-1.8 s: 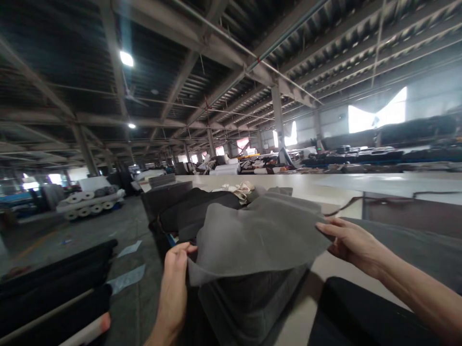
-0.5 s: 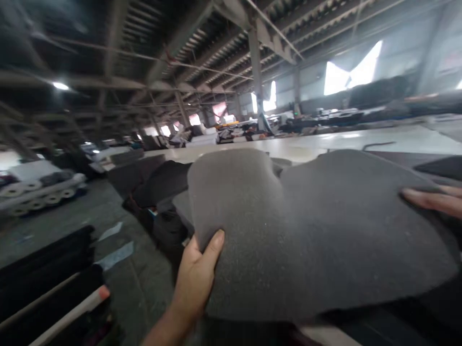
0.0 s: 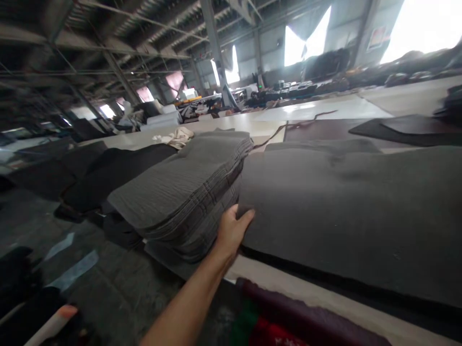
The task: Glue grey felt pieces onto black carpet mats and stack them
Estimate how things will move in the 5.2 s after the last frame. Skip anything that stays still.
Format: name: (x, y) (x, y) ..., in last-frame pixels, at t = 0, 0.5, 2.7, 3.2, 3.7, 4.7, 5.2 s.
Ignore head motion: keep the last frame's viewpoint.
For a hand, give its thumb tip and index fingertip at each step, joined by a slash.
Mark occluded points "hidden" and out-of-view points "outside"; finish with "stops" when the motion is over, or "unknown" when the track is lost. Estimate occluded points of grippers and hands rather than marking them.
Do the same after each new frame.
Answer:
grey felt piece: (361, 211) (335, 226) (335, 239) (335, 242) (328, 234) stops
left hand: (255, 209)/(254, 208) (252, 210)/(247, 214) (248, 213)/(247, 218) (248, 223)/(245, 217) (300, 227)/(301, 222) (304, 208)/(311, 205) (308, 207)/(309, 193)

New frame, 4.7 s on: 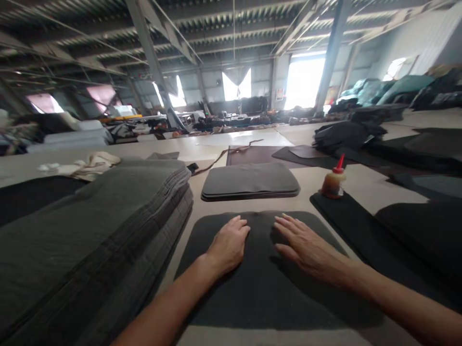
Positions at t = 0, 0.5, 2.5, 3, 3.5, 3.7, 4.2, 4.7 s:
grey felt piece: (263, 269) (263, 269) (263, 269) (263, 269) (265, 177) (271, 141) (250, 177) (250, 177)
black carpet mat: hidden hidden hidden hidden (273, 205) (270, 152) (249, 191) hidden
left hand: (245, 236)/(251, 230) (249, 233)/(248, 218) unknown
right hand: (278, 247)/(273, 227) (251, 233)/(259, 214) unknown

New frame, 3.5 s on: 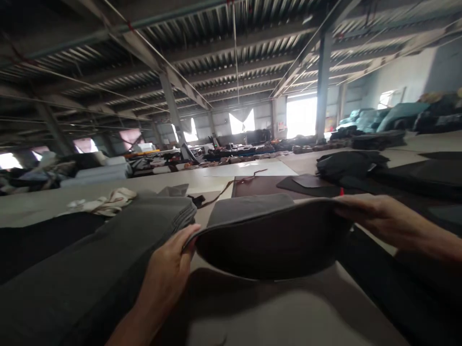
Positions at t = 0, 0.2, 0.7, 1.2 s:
grey felt piece: (263, 215) (266, 184) (254, 211) (255, 211)
black carpet mat: (271, 247) (266, 193) (254, 225) hidden
left hand: (191, 240)/(201, 227) (206, 194)/(207, 181) (221, 216)/(221, 209) (220, 225)/(218, 217)
right hand: (326, 202)/(322, 204) (318, 159)/(311, 155) (297, 214)/(285, 211) (299, 221)/(284, 216)

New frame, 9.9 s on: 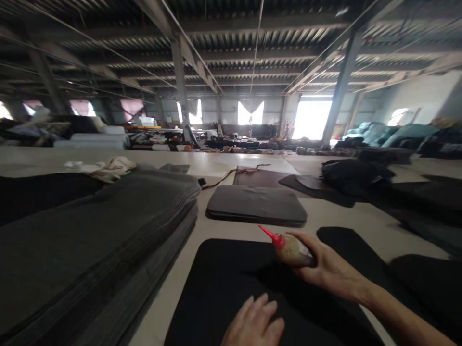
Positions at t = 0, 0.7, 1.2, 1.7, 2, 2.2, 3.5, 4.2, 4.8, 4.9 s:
glue bottle with red nozzle: (292, 250) (236, 300) (226, 314) (223, 304) (223, 264) (227, 247) (219, 273) (243, 232) (337, 242) (342, 243)
right hand: (299, 268)/(288, 236) (236, 306)/(236, 278) (226, 310)/(225, 293) (222, 302)/(221, 287) (224, 261)/(224, 253) (226, 244)/(227, 236) (220, 272)/(221, 261) (242, 227)/(246, 223) (335, 236)/(338, 234) (339, 237)/(342, 235)

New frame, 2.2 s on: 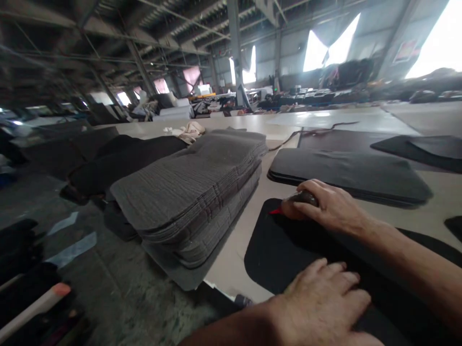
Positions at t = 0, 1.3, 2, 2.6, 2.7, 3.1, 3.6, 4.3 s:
glue bottle with red nozzle: (298, 206) (293, 225) (318, 195) outside outside outside outside hidden
left hand: outside/(369, 297) outside/(370, 295) outside/(372, 301) (353, 310)/(349, 276) (353, 311)/(347, 275) (330, 276)/(312, 233) (332, 276)/(313, 232) (329, 271)/(313, 233)
right hand: (298, 202)/(298, 196) (295, 225)/(294, 216) (318, 189)/(322, 187) outside outside outside unknown

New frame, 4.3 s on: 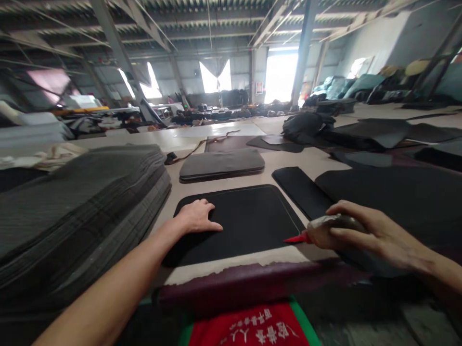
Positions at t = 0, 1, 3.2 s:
glue bottle with red nozzle: (330, 233) (196, 231) (272, 157)
left hand: (221, 228)/(213, 210) (207, 207)/(209, 204) unknown
right hand: (329, 228)/(327, 221) (194, 230)/(193, 224) (280, 166)/(284, 164)

